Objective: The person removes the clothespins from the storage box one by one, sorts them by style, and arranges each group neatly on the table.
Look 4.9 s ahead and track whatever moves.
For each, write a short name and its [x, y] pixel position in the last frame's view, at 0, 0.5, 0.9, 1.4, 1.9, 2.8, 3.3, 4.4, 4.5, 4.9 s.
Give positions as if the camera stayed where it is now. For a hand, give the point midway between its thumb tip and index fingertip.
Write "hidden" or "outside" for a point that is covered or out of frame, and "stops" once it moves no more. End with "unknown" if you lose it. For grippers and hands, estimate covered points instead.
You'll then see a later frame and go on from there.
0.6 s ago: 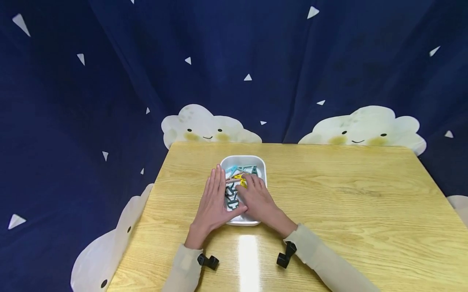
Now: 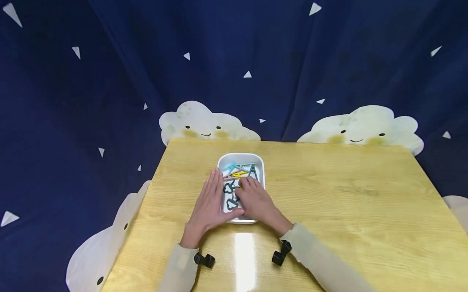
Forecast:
dark green cloud-shaped clip: [233, 204] [231, 203] [232, 200] [230, 198] [228, 193] [227, 195] [228, 195] [232, 188] [233, 184] [242, 175]
right hand: [239, 203] [241, 213] [234, 205] [234, 200] [232, 195] [230, 197] [232, 198] [232, 191] [233, 189] [244, 179]

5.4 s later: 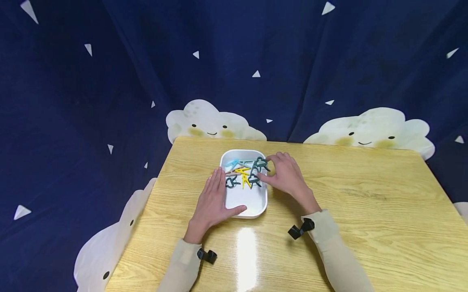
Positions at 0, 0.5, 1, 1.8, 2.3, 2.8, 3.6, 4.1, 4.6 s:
dark green cloud-shaped clip: [262, 164] [275, 160] [285, 162] stops
right hand: [265, 168] [277, 163] [287, 165] [288, 169] [289, 169] [288, 168] [288, 168] [288, 167] [290, 161]

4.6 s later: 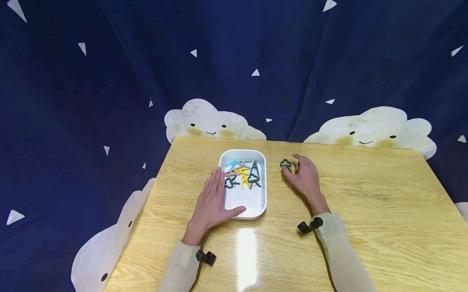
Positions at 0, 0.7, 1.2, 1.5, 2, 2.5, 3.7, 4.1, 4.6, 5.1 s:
dark green cloud-shaped clip: [230, 182] [230, 182] [230, 182] [230, 182] [229, 185] [234, 192] [234, 193] stops
right hand: [290, 161] [255, 173] [239, 182] [237, 189] [234, 192] [238, 193] stops

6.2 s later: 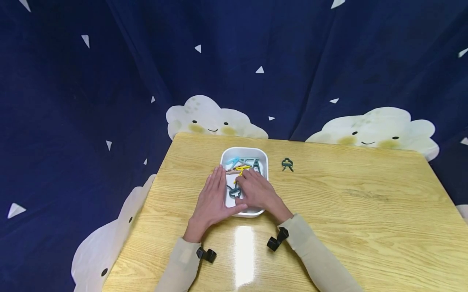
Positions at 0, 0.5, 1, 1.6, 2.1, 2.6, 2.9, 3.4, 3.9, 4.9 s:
dark green cloud-shaped clip: [235, 192] [235, 192] [236, 191] [247, 185] [260, 180] [273, 174] [279, 172] [287, 169] [294, 169] [301, 166]
right hand: [239, 191] [239, 190] [239, 189] [250, 185] [264, 178] [277, 174] [283, 172] [291, 169] [298, 168] [304, 166]

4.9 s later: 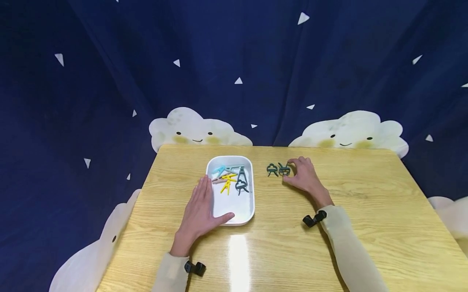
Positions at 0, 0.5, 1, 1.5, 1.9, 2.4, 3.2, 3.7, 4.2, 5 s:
right hand: [288, 169] [288, 170] [289, 170] [288, 170] [289, 170] [289, 169] [285, 168] [271, 172] [250, 180] [239, 188]

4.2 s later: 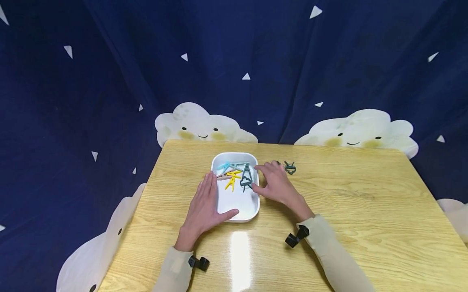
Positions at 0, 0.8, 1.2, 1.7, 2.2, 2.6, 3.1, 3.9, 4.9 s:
dark green cloud-shaped clip: [246, 182] [243, 184] [242, 185] [240, 186] [236, 190] [235, 188] [236, 188] [235, 187] [234, 184]
right hand: [255, 177] [244, 186] [246, 185] [246, 187] [238, 191] [239, 194] [240, 193] [239, 192] [237, 188]

